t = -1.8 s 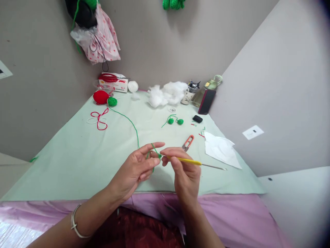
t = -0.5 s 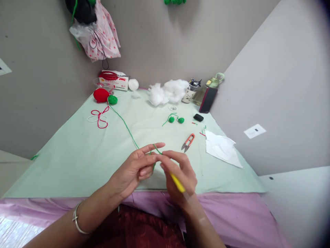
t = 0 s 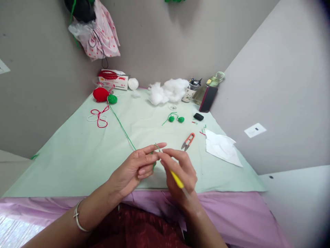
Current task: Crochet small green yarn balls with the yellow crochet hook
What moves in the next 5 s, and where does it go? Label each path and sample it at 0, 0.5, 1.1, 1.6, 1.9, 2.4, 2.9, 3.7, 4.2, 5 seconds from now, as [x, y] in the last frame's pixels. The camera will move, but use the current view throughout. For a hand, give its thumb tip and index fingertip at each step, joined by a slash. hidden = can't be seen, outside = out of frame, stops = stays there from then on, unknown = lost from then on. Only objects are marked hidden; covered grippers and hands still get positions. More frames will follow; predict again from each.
yellow-handled crochet hook: [178, 180] [195, 153] [197, 158] [196, 157] [195, 153] [198, 159] [169, 186] [184, 187] [170, 185] [191, 178]
right hand: [167, 162]/[160, 156] [181, 152]/[171, 152] [178, 157]/[169, 154] [181, 154]/[172, 154] [183, 154]/[172, 153] [179, 157]/[171, 155] [164, 164]/[157, 157] [168, 166]/[160, 159] [165, 162]/[158, 156] [172, 165]/[163, 158]

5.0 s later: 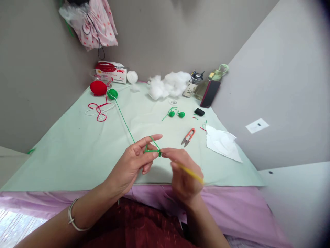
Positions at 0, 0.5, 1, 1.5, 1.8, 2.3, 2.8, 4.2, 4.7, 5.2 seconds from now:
yellow-handled crochet hook: [191, 173] [192, 154] [176, 183] [193, 157] [192, 153] [190, 146] [191, 153] [113, 197] [128, 170] [163, 157]
small green crochet piece in progress: [159, 153] [163, 155] [160, 151] [162, 153] [161, 154] [159, 154] [158, 152] [95, 161] [108, 148] [136, 146]
left hand: [163, 151]/[163, 137] [165, 155]/[168, 144] [163, 150]/[165, 140] [164, 151]/[167, 140] [163, 150]/[165, 139] [160, 150]/[166, 139] [160, 150]/[164, 138] [110, 144]/[119, 139] [118, 137]/[124, 132] [138, 145]/[139, 128]
right hand: [172, 160]/[162, 153] [176, 151]/[167, 149] [167, 159]/[160, 154] [174, 152]/[167, 149] [176, 150]/[169, 148] [186, 143]/[178, 147] [178, 150]/[171, 150] unknown

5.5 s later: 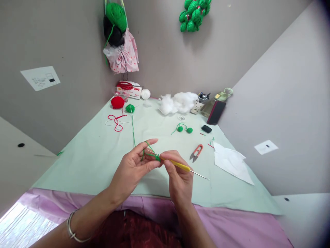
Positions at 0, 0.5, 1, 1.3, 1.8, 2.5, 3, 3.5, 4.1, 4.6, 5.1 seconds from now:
yellow-handled crochet hook: [180, 165] [180, 166] [180, 164] [181, 173] [180, 165] [182, 160] [186, 159] [183, 170] [191, 172] [202, 177] [198, 165]
small green crochet piece in progress: [158, 158] [159, 161] [161, 158] [162, 157] [161, 156] [165, 156] [169, 152] [166, 154] [164, 158] stops
left hand: [162, 160]/[158, 140] [157, 153]/[158, 143] [161, 156]/[155, 138] [160, 157]/[157, 142] [162, 156]/[156, 139] [164, 158]/[162, 142] [162, 157]/[160, 142] [165, 154]/[161, 140] [165, 156]/[164, 141] [166, 157]/[163, 141] [166, 159]/[164, 145]
right hand: [165, 160]/[161, 157] [161, 160]/[164, 159] [163, 156]/[165, 155] [165, 158]/[165, 158] [162, 157]/[162, 154] [166, 153]/[170, 153] [170, 151]/[174, 151] [166, 156]/[169, 155] [172, 161]/[168, 158] [177, 166]/[169, 162] [180, 161]/[173, 161]

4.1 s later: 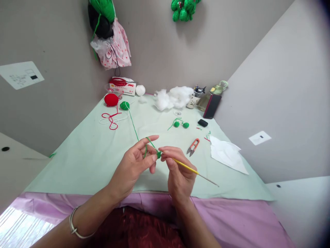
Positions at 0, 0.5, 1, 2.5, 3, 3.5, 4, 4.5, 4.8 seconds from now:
yellow-handled crochet hook: [186, 166] [196, 171] [193, 159] [172, 186] [193, 156] [194, 177] [181, 183] [195, 154] [176, 196]
small green crochet piece in progress: [159, 154] [159, 156] [160, 157] hidden [164, 158] [159, 156] [160, 157] [164, 161] [159, 155]
left hand: [160, 152]/[159, 136] [161, 153]/[158, 137] [161, 154]/[159, 141] [163, 154]/[164, 144] [165, 156]/[167, 145] [162, 155]/[163, 145] [164, 155]/[166, 146] [165, 157]/[168, 146] [161, 154]/[160, 142]
right hand: [167, 156]/[163, 154] [172, 161]/[164, 158] [175, 156]/[168, 157] [164, 164]/[157, 158] [177, 154]/[170, 154] [172, 163]/[164, 159] [169, 162]/[162, 159] [182, 155]/[173, 157] [166, 170]/[157, 164]

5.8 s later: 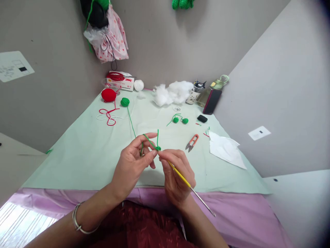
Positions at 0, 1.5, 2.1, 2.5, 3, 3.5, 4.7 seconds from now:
yellow-handled crochet hook: [181, 177] [187, 159] [190, 171] [184, 174] [191, 156] [194, 162] [201, 159]
small green crochet piece in progress: [158, 149] [161, 156] [160, 156] [162, 157] [162, 156] [163, 159] [158, 151]
left hand: [159, 149]/[157, 136] [162, 153]/[163, 140] [162, 152]/[163, 143] [164, 153]/[164, 142] [164, 153]/[167, 143] [165, 155]/[167, 143] [163, 150]/[165, 143]
right hand: [163, 160]/[158, 153] [173, 153]/[167, 152] [172, 160]/[164, 156] [165, 160]/[159, 154] [176, 152]/[169, 151] [175, 156]/[167, 156] [178, 155]/[171, 153]

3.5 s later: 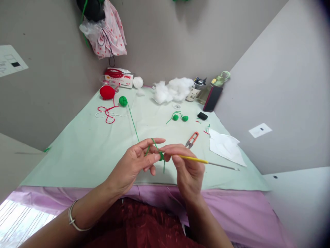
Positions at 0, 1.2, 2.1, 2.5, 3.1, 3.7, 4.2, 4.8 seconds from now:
yellow-handled crochet hook: [194, 159] [201, 157] [183, 176] [179, 177] [195, 155] [198, 169] [190, 183] [196, 169]
small green crochet piece in progress: [161, 156] [157, 148] [161, 154] [162, 154] [164, 153] [162, 153] [160, 152] [158, 153]
right hand: [174, 153]/[166, 154] [177, 152]/[170, 150] [169, 159]/[161, 154] [167, 158]/[160, 153] [177, 150]/[171, 149] [176, 161]/[168, 156] [170, 162]/[162, 159] [175, 159]/[169, 156]

